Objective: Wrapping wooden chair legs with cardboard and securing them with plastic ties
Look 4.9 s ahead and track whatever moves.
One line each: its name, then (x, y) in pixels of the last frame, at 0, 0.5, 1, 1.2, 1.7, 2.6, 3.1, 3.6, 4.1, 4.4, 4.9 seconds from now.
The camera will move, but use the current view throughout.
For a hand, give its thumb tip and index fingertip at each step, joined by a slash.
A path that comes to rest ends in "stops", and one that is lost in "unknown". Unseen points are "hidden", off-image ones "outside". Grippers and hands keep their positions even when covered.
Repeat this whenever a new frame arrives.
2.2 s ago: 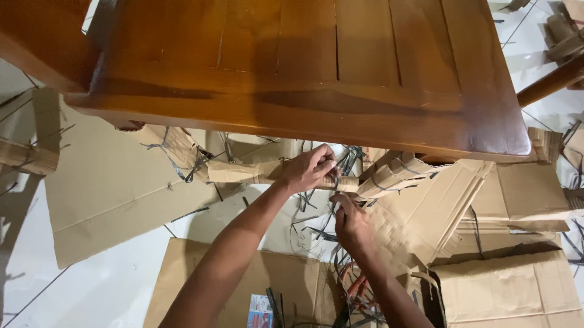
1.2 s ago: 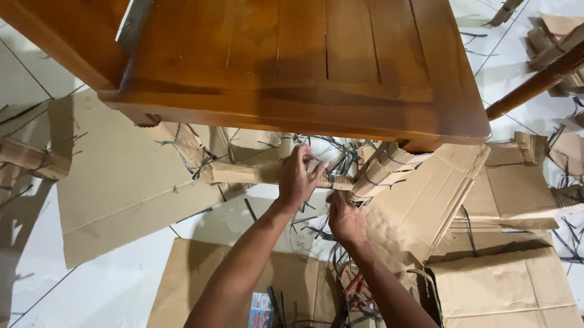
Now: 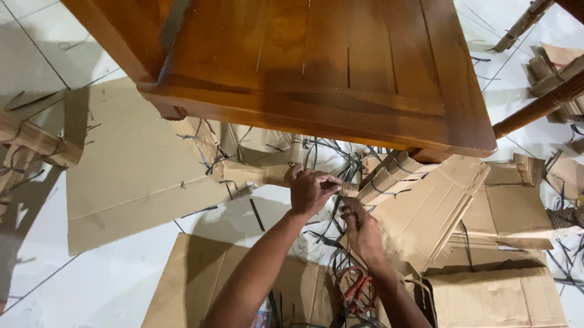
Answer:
left hand: (340, 186)/(337, 184) (341, 182)/(325, 174) (339, 183)/(333, 181) (337, 188)/(334, 182) (341, 186)/(328, 174) (339, 184)/(331, 182) (337, 184)/(331, 183) (334, 185)/(330, 180) (332, 187)/(328, 186) stops
right hand: (348, 217)/(343, 204) (345, 209)/(347, 202) (336, 199)/(336, 200) (337, 200)/(337, 201) (334, 198)/(336, 200) (345, 199)/(348, 204) (339, 190)/(340, 195) (339, 195)/(339, 195) (336, 190)/(335, 195) (334, 190)/(331, 194) (339, 205)/(338, 210)

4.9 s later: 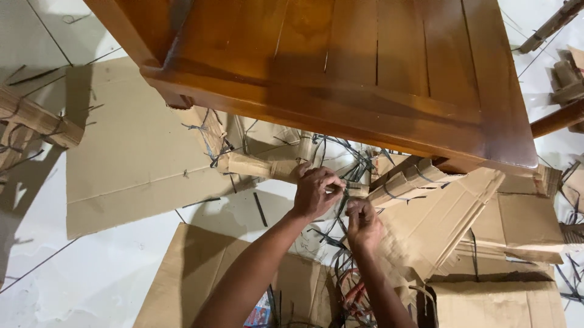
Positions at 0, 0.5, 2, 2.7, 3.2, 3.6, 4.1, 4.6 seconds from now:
black plastic tie: hidden hidden hidden hidden hidden (322, 294) (313, 280) (289, 280)
left hand: (343, 186)/(341, 187) (344, 183)/(341, 182) (351, 196)/(347, 183) (346, 195)/(345, 184) (325, 209)/(343, 175) (295, 257)/(292, 247) (282, 294)/(286, 279) (280, 254)/(284, 257)
right hand: (350, 208)/(348, 213) (346, 216)/(344, 222) (344, 226)/(335, 221) (364, 261)/(362, 255) (333, 285)/(344, 281) (325, 304)/(325, 305) (321, 275)/(324, 280) (296, 299)/(292, 303)

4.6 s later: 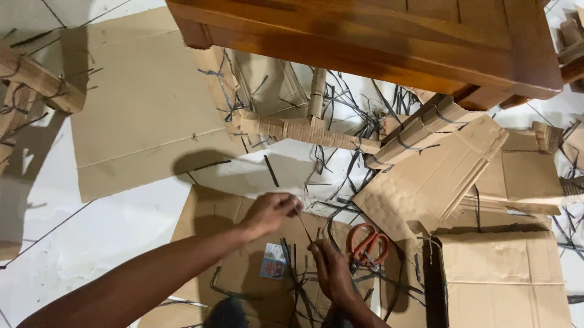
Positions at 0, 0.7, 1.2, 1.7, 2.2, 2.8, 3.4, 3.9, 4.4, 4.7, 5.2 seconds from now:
black plastic tie: (306, 230) (283, 194) (315, 178) (310, 186) (298, 175) (299, 184) (283, 171) (283, 167) (290, 132) (292, 124) (296, 123)
left hand: (297, 206)/(301, 210) (252, 145)/(256, 143) (308, 163)/(310, 173) (288, 150)/(291, 115) (287, 132)/(304, 117) (290, 127)/(286, 127) (281, 134)/(292, 111) (295, 115)/(297, 113) (296, 118)/(295, 117) stops
right hand: (314, 247)/(309, 252) (327, 253)/(326, 253) (333, 192)/(318, 187) (319, 187)/(319, 196) (309, 175)/(311, 185) (298, 142)/(295, 140) (298, 136)/(297, 136) (297, 134)/(298, 139) (288, 145)/(281, 143) (291, 129)/(292, 134) (302, 108)/(303, 109)

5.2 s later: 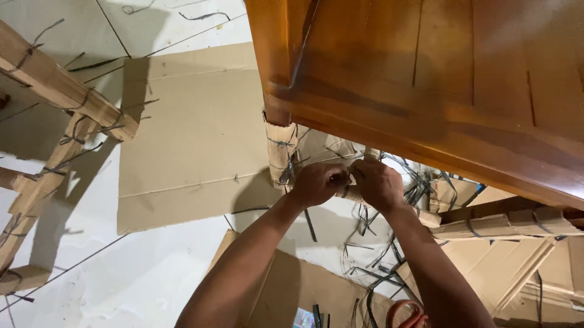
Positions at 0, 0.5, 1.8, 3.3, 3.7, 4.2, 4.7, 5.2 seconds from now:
black plastic tie: (347, 187) (347, 188) (342, 198) (352, 191) (350, 191) (348, 189) (346, 191) (343, 190)
left hand: (349, 182)/(345, 182) (344, 183)/(345, 180) (350, 178)/(343, 180) (348, 191)/(349, 182) (346, 188)/(347, 180) (345, 191)/(346, 184) (345, 184)/(343, 180) (342, 169)/(341, 171)
right hand: (354, 170)/(354, 170) (355, 174)/(359, 159) (339, 215)/(337, 217) (358, 190)/(364, 189) (354, 188)/(351, 188) (352, 185)/(349, 184) (354, 189)/(353, 189) (348, 204)/(350, 205)

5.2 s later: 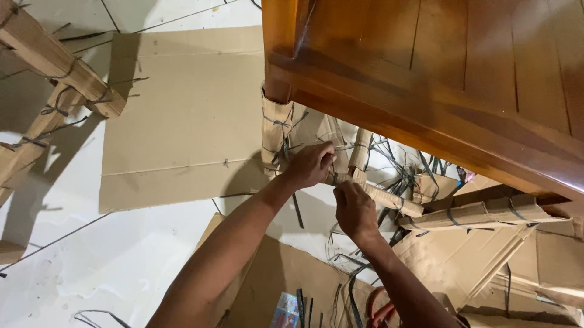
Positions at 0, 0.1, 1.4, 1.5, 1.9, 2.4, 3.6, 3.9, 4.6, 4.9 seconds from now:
left hand: (334, 156)/(333, 158) (338, 158)/(334, 159) (338, 172)/(333, 172) (339, 171)/(335, 172) (340, 159)/(337, 158) (338, 160)/(334, 160) (336, 178)/(337, 172) stops
right hand: (337, 192)/(339, 193) (338, 191)/(337, 192) (346, 195)/(339, 195) (346, 197)/(339, 196) (341, 197)/(337, 196) (346, 204)/(340, 193) (342, 185)/(339, 181) (339, 177)/(340, 183) (336, 183)/(337, 179) (336, 182)/(338, 181)

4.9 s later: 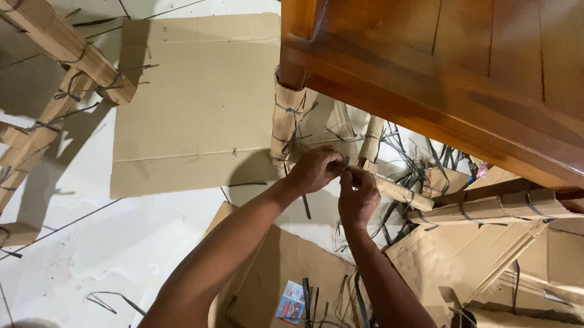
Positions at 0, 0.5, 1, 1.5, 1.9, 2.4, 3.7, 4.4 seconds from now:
left hand: (345, 167)/(344, 163) (344, 166)/(340, 164) (344, 169)/(340, 170) (347, 168)/(339, 168) (343, 167)/(342, 165) (344, 166)/(342, 165) (270, 205)/(280, 183) (238, 232)/(251, 217)
right hand: (346, 173)/(348, 171) (344, 174)/(344, 172) (346, 175)/(347, 171) (342, 175)/(346, 173) (346, 184)/(349, 187) (343, 189)/(348, 195) (396, 290)/(393, 287) (380, 309)/(377, 305)

